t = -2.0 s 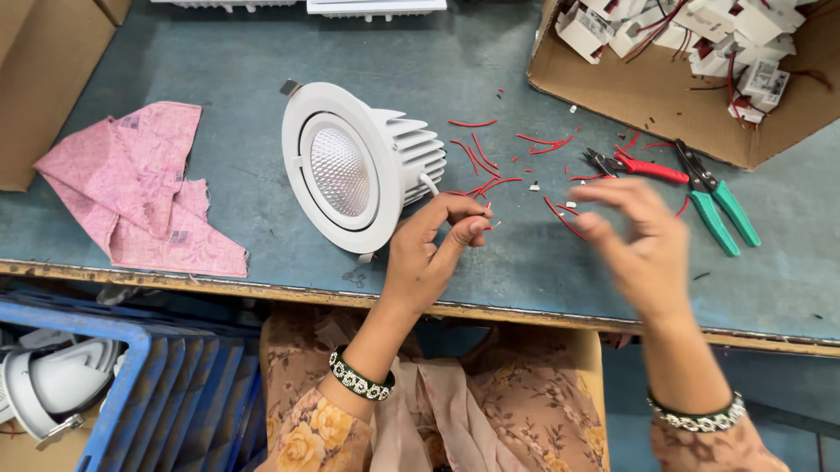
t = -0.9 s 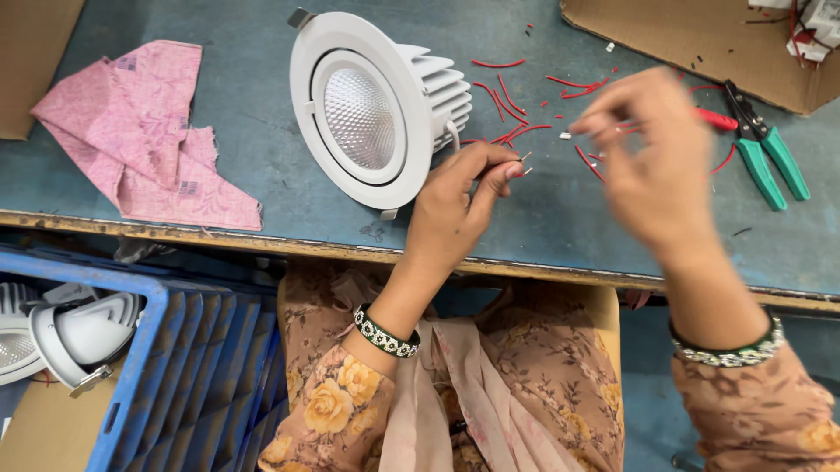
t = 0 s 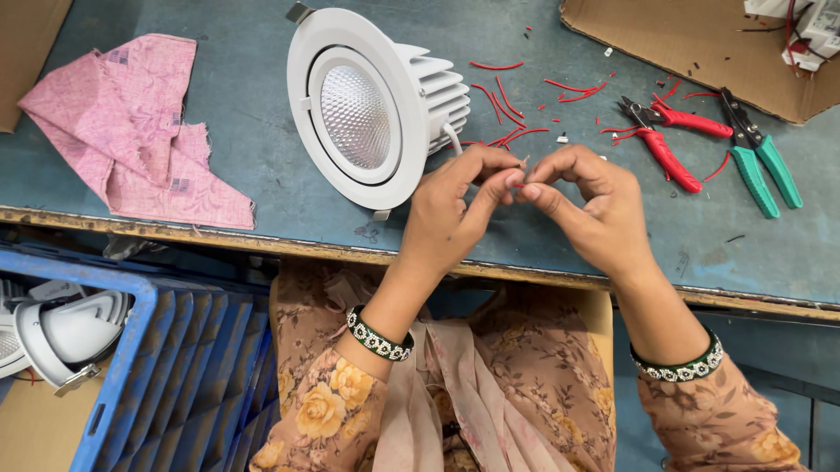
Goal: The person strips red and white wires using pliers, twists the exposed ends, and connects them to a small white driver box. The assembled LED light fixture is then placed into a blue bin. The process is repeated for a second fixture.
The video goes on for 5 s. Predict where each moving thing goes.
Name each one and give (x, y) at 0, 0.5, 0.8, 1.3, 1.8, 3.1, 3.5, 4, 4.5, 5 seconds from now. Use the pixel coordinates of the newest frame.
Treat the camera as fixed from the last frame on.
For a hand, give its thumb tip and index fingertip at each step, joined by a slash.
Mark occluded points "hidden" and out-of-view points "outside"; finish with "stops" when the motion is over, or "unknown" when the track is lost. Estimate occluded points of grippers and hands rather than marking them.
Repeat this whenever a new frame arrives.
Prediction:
white round LED downlight with attached wires: (369, 109) (360, 116) (370, 112) (365, 118) (364, 125) (353, 121) (352, 119) (351, 118) (362, 115) (376, 131)
small white driver box with red and black leads: (814, 39) (814, 39) (814, 39) hidden hidden (667, 24) (648, 14) outside (605, 131) (582, 167)
left hand: (513, 173)/(515, 165) (512, 183)/(510, 172) (511, 181)/(505, 168) (514, 187)/(507, 173) (516, 183)/(510, 170) (510, 178)/(502, 164) (511, 177)/(503, 161) (509, 176)/(500, 162) (506, 183)/(500, 166) (517, 214)/(516, 200)
right hand: (531, 191)/(538, 180) (534, 182)/(542, 182) (620, 154)/(621, 157) (754, 59)/(784, 30) (737, 58)/(768, 36) (659, 38)/(720, 37) (653, 33)/outside (827, 5)/(758, 3) (629, 145)/(600, 115) (576, 204)/(583, 151)

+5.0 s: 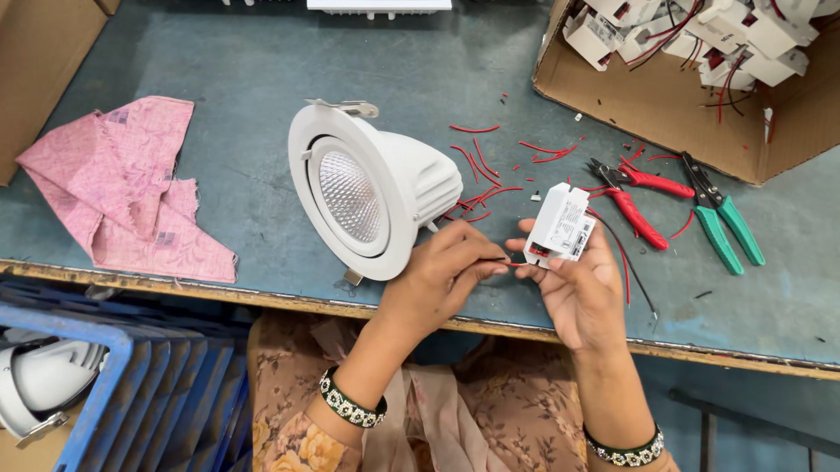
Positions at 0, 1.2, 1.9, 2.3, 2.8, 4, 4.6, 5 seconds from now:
white round LED downlight with attached wires: (366, 189) (356, 172) stops
small white driver box with red and black leads: (560, 224) (554, 230) (549, 234) stops
right hand: (555, 259)/(561, 208) (538, 265)/(557, 214) (532, 265)/(559, 212) (532, 262)/(562, 210) (527, 263)/(559, 209) (528, 263)/(553, 209) (527, 263)/(552, 213) (528, 264)/(546, 220)

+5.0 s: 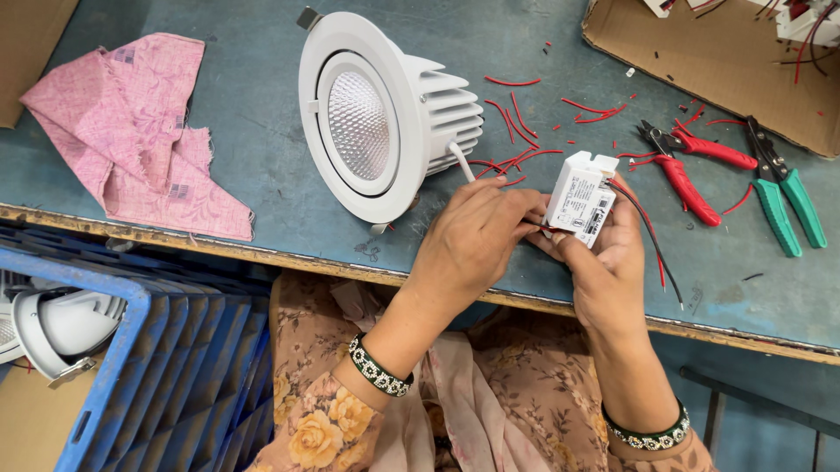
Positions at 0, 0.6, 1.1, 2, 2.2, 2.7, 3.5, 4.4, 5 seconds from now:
white round LED downlight with attached wires: (379, 115) (379, 112) (378, 117) (379, 114) (378, 115) (379, 143) (381, 148) (384, 128) (381, 130)
small white driver box with red and black leads: (583, 195) (581, 194) (575, 190) (578, 193) (576, 192) (577, 175) (598, 174) (594, 187) (594, 187)
left hand: (530, 222)/(536, 202) (529, 224)/(540, 207) (525, 226)/(533, 214) (528, 232)/(533, 223) (528, 232)/(536, 218) (531, 219)/(535, 200) (540, 206)/(528, 196) (540, 225)/(533, 216) (539, 226)/(532, 219)
right hand: (562, 230)/(585, 182) (563, 233)/(583, 177) (562, 231)/(580, 172) (560, 237)/(580, 170) (561, 233)/(576, 175) (567, 220)/(575, 160) (572, 197)/(607, 158) (549, 228)/(557, 219) (555, 227)/(557, 231)

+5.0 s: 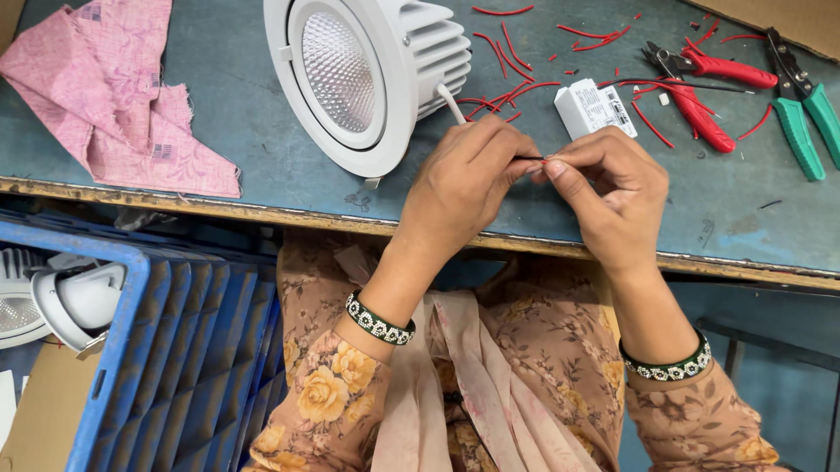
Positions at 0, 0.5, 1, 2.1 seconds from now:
small white driver box with red and black leads: (593, 111) (593, 111) (593, 111) (595, 86)
right hand: (551, 164)/(554, 168) (554, 160)/(557, 164) (635, 111)/(639, 104) (615, 135)/(590, 95)

